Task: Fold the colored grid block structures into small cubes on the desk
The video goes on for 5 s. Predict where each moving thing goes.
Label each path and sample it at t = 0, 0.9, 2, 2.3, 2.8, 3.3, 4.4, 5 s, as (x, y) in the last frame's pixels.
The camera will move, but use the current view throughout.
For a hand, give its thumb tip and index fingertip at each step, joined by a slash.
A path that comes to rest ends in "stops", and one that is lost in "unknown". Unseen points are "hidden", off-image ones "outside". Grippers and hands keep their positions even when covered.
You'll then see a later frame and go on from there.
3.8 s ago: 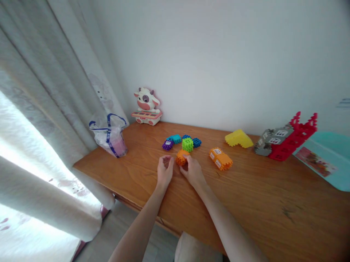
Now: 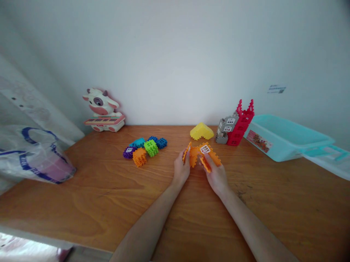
orange grid block structure with white windows: (200, 156) (200, 156) (202, 158) (202, 158) (201, 161) (202, 160) (200, 161) (193, 160)
left hand: (188, 152)/(190, 148) (192, 154)/(191, 154) (199, 156)/(198, 155) (199, 157)/(199, 155) (196, 155)/(195, 161) (197, 154)/(196, 161) (193, 153)/(194, 158) (191, 152)/(191, 157)
right hand: (205, 154)/(203, 152) (203, 156)/(205, 154) (209, 154)/(209, 158) (209, 153)/(209, 154) (209, 154)/(206, 159) (212, 155)/(208, 159) (206, 154)/(203, 161) (198, 160)/(196, 152)

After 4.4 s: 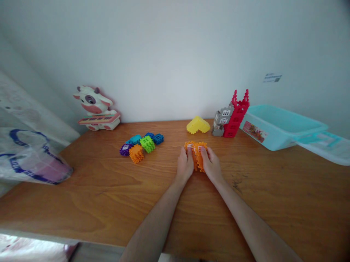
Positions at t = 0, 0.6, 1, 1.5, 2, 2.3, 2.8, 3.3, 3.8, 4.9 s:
orange grid block structure with white windows: (196, 154) (190, 154) (176, 149) (194, 154) (196, 153) (195, 154) (188, 157) (190, 157) (191, 155) (195, 166)
left hand: (190, 147)/(191, 152) (187, 146)/(188, 151) (173, 144)/(176, 149) (190, 148)/(194, 151) (189, 149)/(195, 156) (183, 144)/(186, 150) (177, 143)/(193, 151) (183, 144)/(190, 149) (197, 152)/(194, 147) (198, 164)/(200, 160)
right hand: (201, 147)/(199, 154) (194, 154)/(192, 146) (196, 154)/(193, 148) (198, 149)/(198, 146) (201, 149)/(202, 143) (199, 150)/(197, 146) (194, 152)/(191, 149) (194, 156)/(188, 147) (191, 170)/(195, 145) (188, 175)/(188, 156)

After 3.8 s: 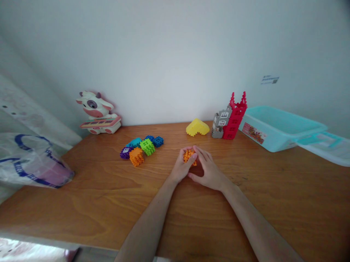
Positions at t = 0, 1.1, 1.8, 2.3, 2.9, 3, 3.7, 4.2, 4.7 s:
orange grid block structure with white windows: (190, 157) (194, 168) (191, 168) (192, 168) (195, 165) (195, 165) (198, 166) (199, 168) (191, 163)
left hand: (196, 154)/(193, 149) (196, 166)/(199, 163) (199, 179)/(201, 170) (199, 181)/(202, 166) (203, 174)/(200, 155) (203, 175)/(200, 155) (204, 177)/(204, 161) (203, 177)/(206, 165) (204, 173)/(196, 154)
right hand: (190, 173)/(193, 147) (187, 177)/(187, 158) (187, 180)/(185, 160) (188, 188)/(188, 154) (196, 157)/(189, 158) (194, 160)/(189, 160) (191, 173)/(190, 164) (188, 175)/(188, 166) (197, 159)/(194, 158)

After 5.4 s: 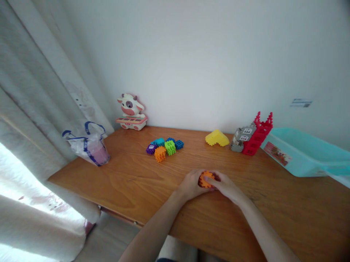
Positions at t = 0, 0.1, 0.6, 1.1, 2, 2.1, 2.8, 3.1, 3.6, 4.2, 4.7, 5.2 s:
orange grid block structure with white windows: (207, 180) (204, 181) (201, 183) (200, 183) (204, 187) (200, 186) (158, 143) (159, 146) (158, 148) (157, 151) (159, 148) (159, 148)
left hand: (215, 190)/(210, 173) (211, 190)/(206, 175) (207, 193)/(199, 173) (208, 197)/(199, 169) (202, 194)/(207, 188) (199, 194)/(204, 187) (159, 150)/(163, 141) (162, 151)/(161, 146) (164, 153)/(161, 147) (165, 156)/(163, 149) (167, 152)/(163, 142) (206, 169)/(208, 166)
right hand: (205, 177)/(204, 173) (202, 179)/(201, 176) (208, 180)/(207, 176) (205, 186)/(205, 178) (220, 182)/(219, 183) (219, 183)/(217, 184) (218, 182)/(215, 183) (218, 182)/(216, 183) (218, 182)/(216, 183) (218, 182)/(216, 183) stops

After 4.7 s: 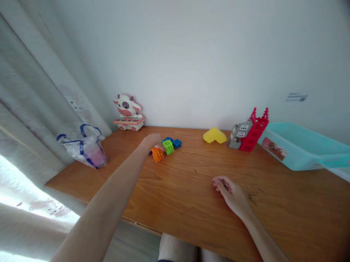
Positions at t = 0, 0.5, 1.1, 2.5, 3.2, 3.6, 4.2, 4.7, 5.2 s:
yellow grid block structure: (214, 135) (214, 135) (214, 135) (211, 162) (214, 172) (205, 162) (202, 158) (205, 162) (205, 163)
left hand: (164, 152)/(160, 142) (204, 167)/(205, 164) (197, 152)/(196, 155) (213, 170)/(208, 156) (216, 180)/(214, 162) (212, 165)/(207, 159) (205, 154)/(202, 153) (205, 155)/(206, 154) (207, 158)/(207, 157)
right hand: (216, 180)/(213, 181) (218, 178)/(215, 181) (215, 135)/(209, 126) (217, 162)/(221, 153) (219, 168)/(217, 163) (215, 163)/(213, 159) (212, 163)/(217, 155) (206, 177)/(210, 159) (209, 181)/(210, 167)

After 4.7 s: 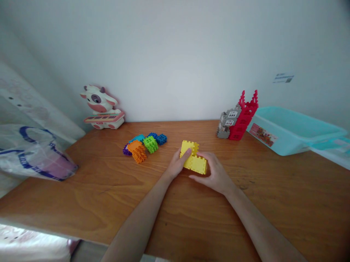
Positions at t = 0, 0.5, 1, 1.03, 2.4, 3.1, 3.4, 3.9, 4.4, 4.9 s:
yellow grid block structure: (192, 157) (193, 159) (192, 159) (192, 159) (193, 159) (187, 152) (187, 150) (192, 153) (196, 156) (199, 164)
small yellow grid block section: hidden hidden hidden hidden hidden (208, 156) (208, 153) (205, 149) stops
left hand: (190, 150)/(192, 149) (193, 153)/(194, 152) (192, 153)/(194, 152) (191, 153)/(193, 152) (193, 156)/(191, 146) (187, 152)/(183, 143) (181, 144)/(191, 146) (183, 145)/(193, 147) (200, 158)/(192, 148) (194, 166)/(200, 155)
right hand: (192, 176)/(196, 155) (196, 181)/(197, 163) (195, 185)/(198, 166) (195, 186)/(198, 166) (202, 162)/(198, 161) (213, 152)/(212, 151) (214, 151)/(216, 152) (208, 154)/(209, 148) (203, 160)/(203, 151) (210, 159)/(203, 151)

